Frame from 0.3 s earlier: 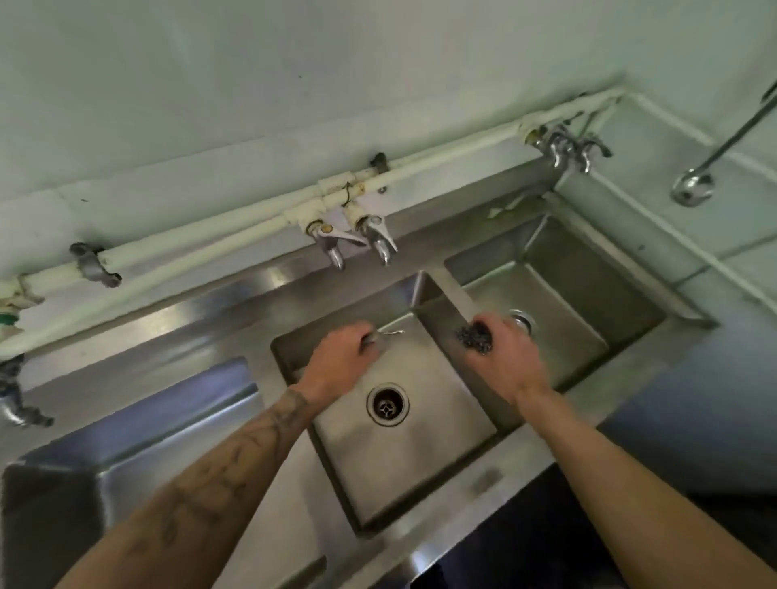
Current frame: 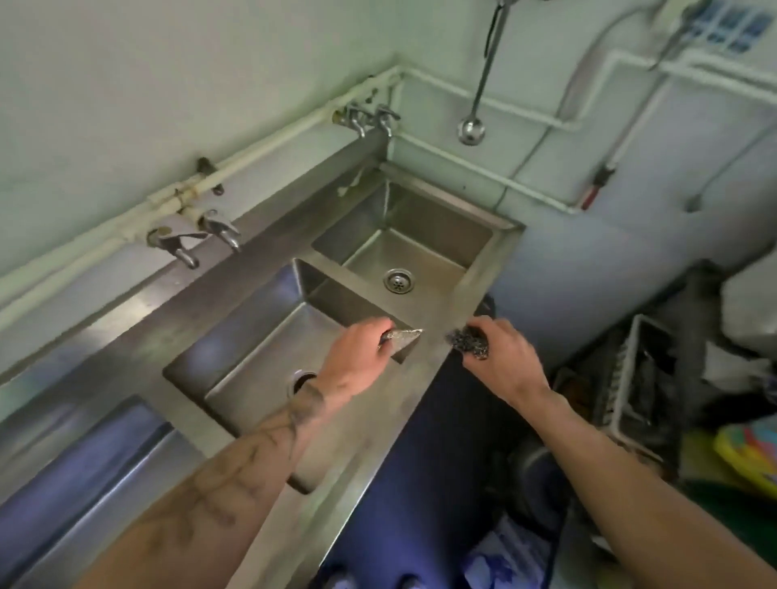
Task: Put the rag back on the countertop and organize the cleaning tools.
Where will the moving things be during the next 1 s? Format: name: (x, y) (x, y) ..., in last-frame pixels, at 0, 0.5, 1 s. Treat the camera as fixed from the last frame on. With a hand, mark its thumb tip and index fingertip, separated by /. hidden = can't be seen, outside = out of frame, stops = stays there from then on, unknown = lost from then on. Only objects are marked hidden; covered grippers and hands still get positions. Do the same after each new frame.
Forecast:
flat silver scouring cloth: (401, 338) (674, 508) outside
steel wool scrubber: (469, 341) (742, 555) outside
left hand: (388, 338)/(391, 338) (665, 499)/(665, 492) outside
right hand: (462, 357)/(467, 327) (737, 581)/(742, 537) outside

